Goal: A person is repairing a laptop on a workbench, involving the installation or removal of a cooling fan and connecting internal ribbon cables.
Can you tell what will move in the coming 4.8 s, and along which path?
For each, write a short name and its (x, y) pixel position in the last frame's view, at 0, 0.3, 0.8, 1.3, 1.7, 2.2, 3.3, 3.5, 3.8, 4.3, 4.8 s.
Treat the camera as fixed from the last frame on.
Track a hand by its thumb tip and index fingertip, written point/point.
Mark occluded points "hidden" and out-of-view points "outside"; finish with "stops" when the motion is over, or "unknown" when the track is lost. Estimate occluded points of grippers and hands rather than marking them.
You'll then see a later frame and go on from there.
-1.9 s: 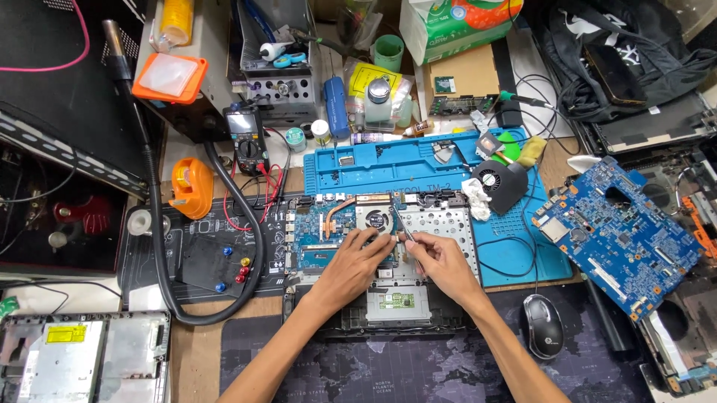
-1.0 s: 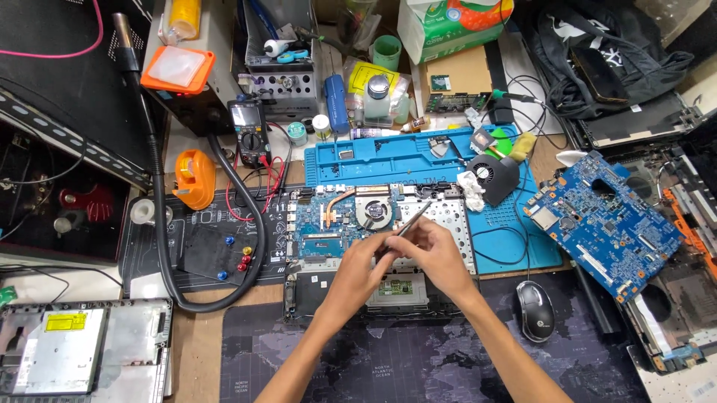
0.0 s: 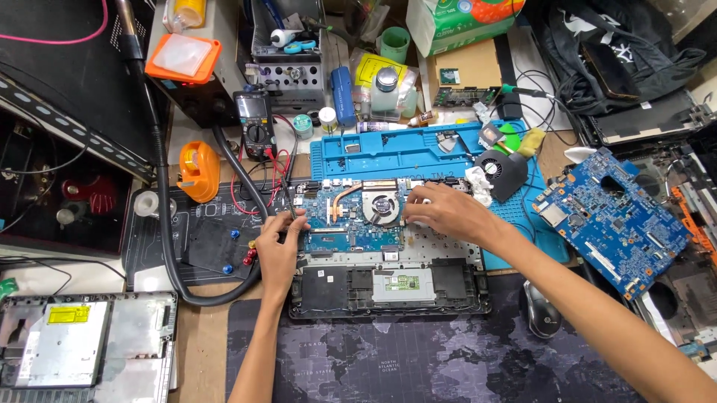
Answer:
metal tweezers: (289, 203) (297, 205) (301, 204) (301, 202) (300, 205) (300, 204) (363, 223) (370, 220) (396, 198) (351, 107) (323, 79)
left hand: (302, 217)/(306, 212) (306, 218)/(311, 212) (308, 218)/(313, 212) (308, 217)/(313, 210) (307, 219)/(312, 210) (308, 219)/(313, 212) (362, 240)/(354, 219) (337, 221)/(332, 201) (293, 185)/(301, 175) (289, 180)/(296, 169) (288, 179)/(295, 168)
right hand: (413, 219)/(401, 216) (412, 220)/(397, 221) (411, 216)/(397, 224) (410, 215)/(393, 228) (414, 214)/(394, 229) (416, 211)/(389, 229) (374, 231)/(353, 221) (378, 220)/(363, 211) (384, 193)/(374, 184) (338, 101)/(340, 98) (311, 73)/(310, 70)

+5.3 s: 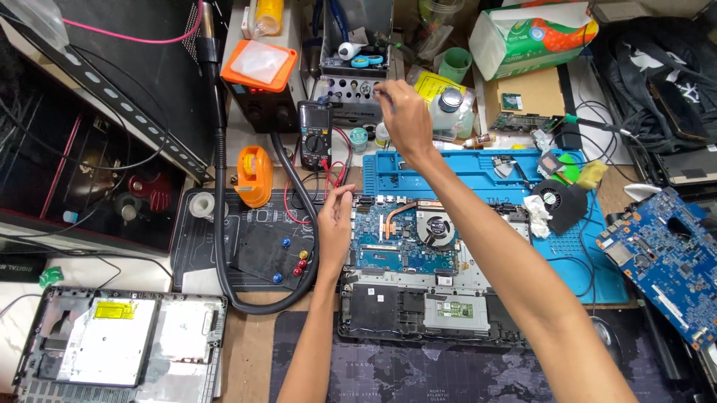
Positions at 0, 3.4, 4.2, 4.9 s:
left hand: (348, 195)/(356, 186) (364, 236)/(362, 219) (366, 276)/(357, 251) (347, 231)/(354, 218)
right hand: (377, 96)/(374, 90) outside/(704, 402) (537, 275)/(545, 268) (501, 265)/(512, 251)

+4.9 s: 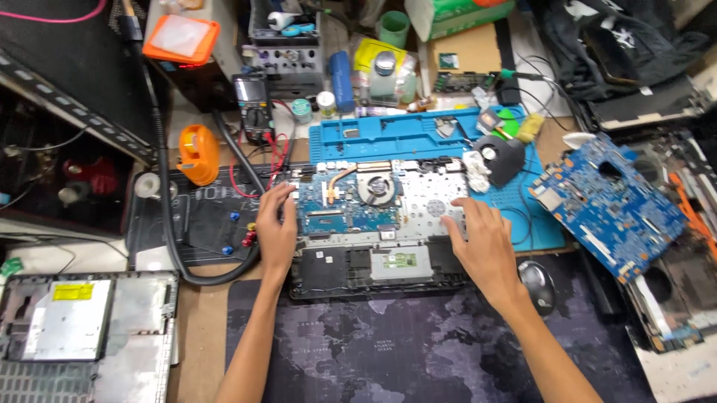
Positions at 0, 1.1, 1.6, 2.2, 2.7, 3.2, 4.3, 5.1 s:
metal tweezers: hidden hidden (340, 48) (523, 114) (510, 124) (520, 126) (474, 178) (441, 206)
short black ribbon cable: hidden hidden hidden hidden (402, 189) (402, 190) (420, 185) (383, 218)
left hand: (290, 201)/(296, 188) (287, 175)/(297, 163) (288, 175)/(298, 164) (330, 183)/(341, 171) (403, 218)/(407, 206) (402, 215)/(408, 205) (397, 204)/(403, 186) (374, 208)/(383, 193)
right hand: (440, 222)/(451, 208) (328, 91)/(302, 65) (342, 80)/(323, 51) (514, 114)/(515, 111) (504, 119)/(510, 119) (511, 121)/(519, 122) (468, 176)/(471, 173) (441, 202)/(444, 201)

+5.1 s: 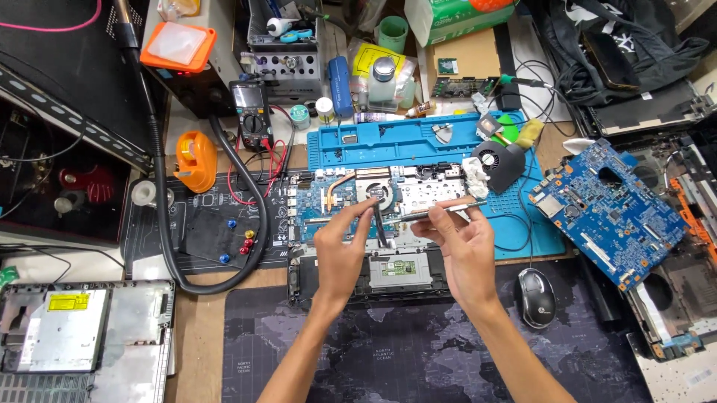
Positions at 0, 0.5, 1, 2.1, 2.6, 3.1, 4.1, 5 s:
metal tweezers: (437, 212) (426, 215) (416, 217) (432, 196) (436, 203) (433, 210) (422, 227) (466, 228)
short black ribbon cable: (379, 224) (350, 207) (353, 209) (364, 225) (366, 232) (366, 231) (375, 248) (400, 239)
left hand: (370, 213)/(379, 199) (361, 218)/(370, 203) (369, 220)/(376, 208) (339, 225)/(340, 233) (339, 224)/(343, 231) (342, 226)/(345, 230) (361, 248)/(373, 241) (318, 258)/(319, 242)
right hand: (437, 208)/(441, 206) (425, 214)/(433, 207) (416, 216)/(425, 209) (428, 202)/(430, 190) (432, 206)/(434, 197) (429, 214)/(431, 202) (420, 227)/(422, 220) (463, 230)/(466, 227)

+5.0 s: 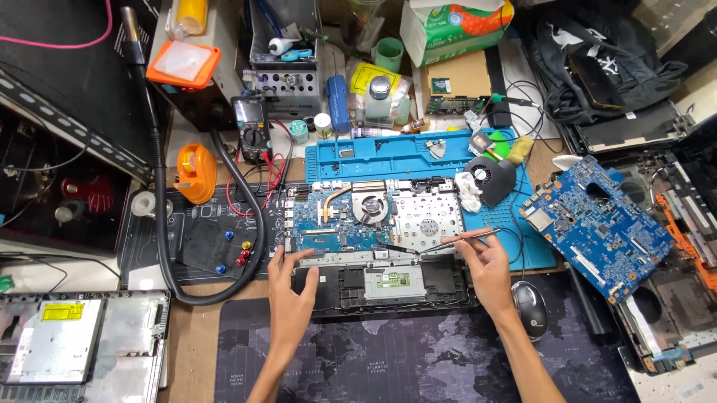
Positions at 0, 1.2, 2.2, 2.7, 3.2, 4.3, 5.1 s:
metal tweezers: (460, 238) (429, 242) stops
short black ribbon cable: (395, 249) (362, 254) (361, 257) (361, 257) (361, 257) (362, 258) (366, 254)
left hand: (315, 267)/(316, 251) (379, 275)/(385, 270) stops
right hand: (457, 241)/(460, 237) (428, 244)/(428, 238) stops

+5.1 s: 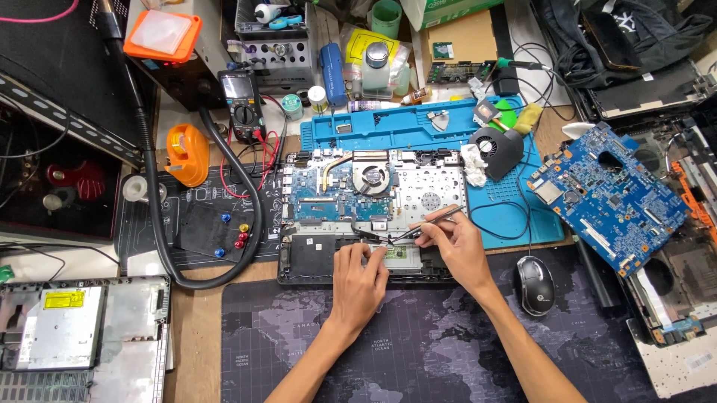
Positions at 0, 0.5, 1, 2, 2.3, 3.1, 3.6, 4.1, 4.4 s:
metal tweezers: (427, 224) (426, 223) (425, 222) (424, 225) (423, 224) (448, 224) (398, 212) (396, 223) (375, 224)
left hand: (377, 260)/(385, 253) (376, 261)/(386, 253) (380, 241)/(385, 239) (386, 265)/(389, 253) (384, 267)/(389, 251) (359, 251)/(364, 245) (349, 219)/(352, 213) (344, 221)/(350, 215) (342, 220)/(351, 215)
right hand: (426, 224)/(424, 218) (424, 224)/(423, 218) (423, 224)/(423, 217) (421, 227)/(422, 222) (421, 226)/(422, 221) (436, 226)/(431, 218) (405, 237)/(406, 232) (397, 233)/(390, 220) (391, 233)/(386, 224)

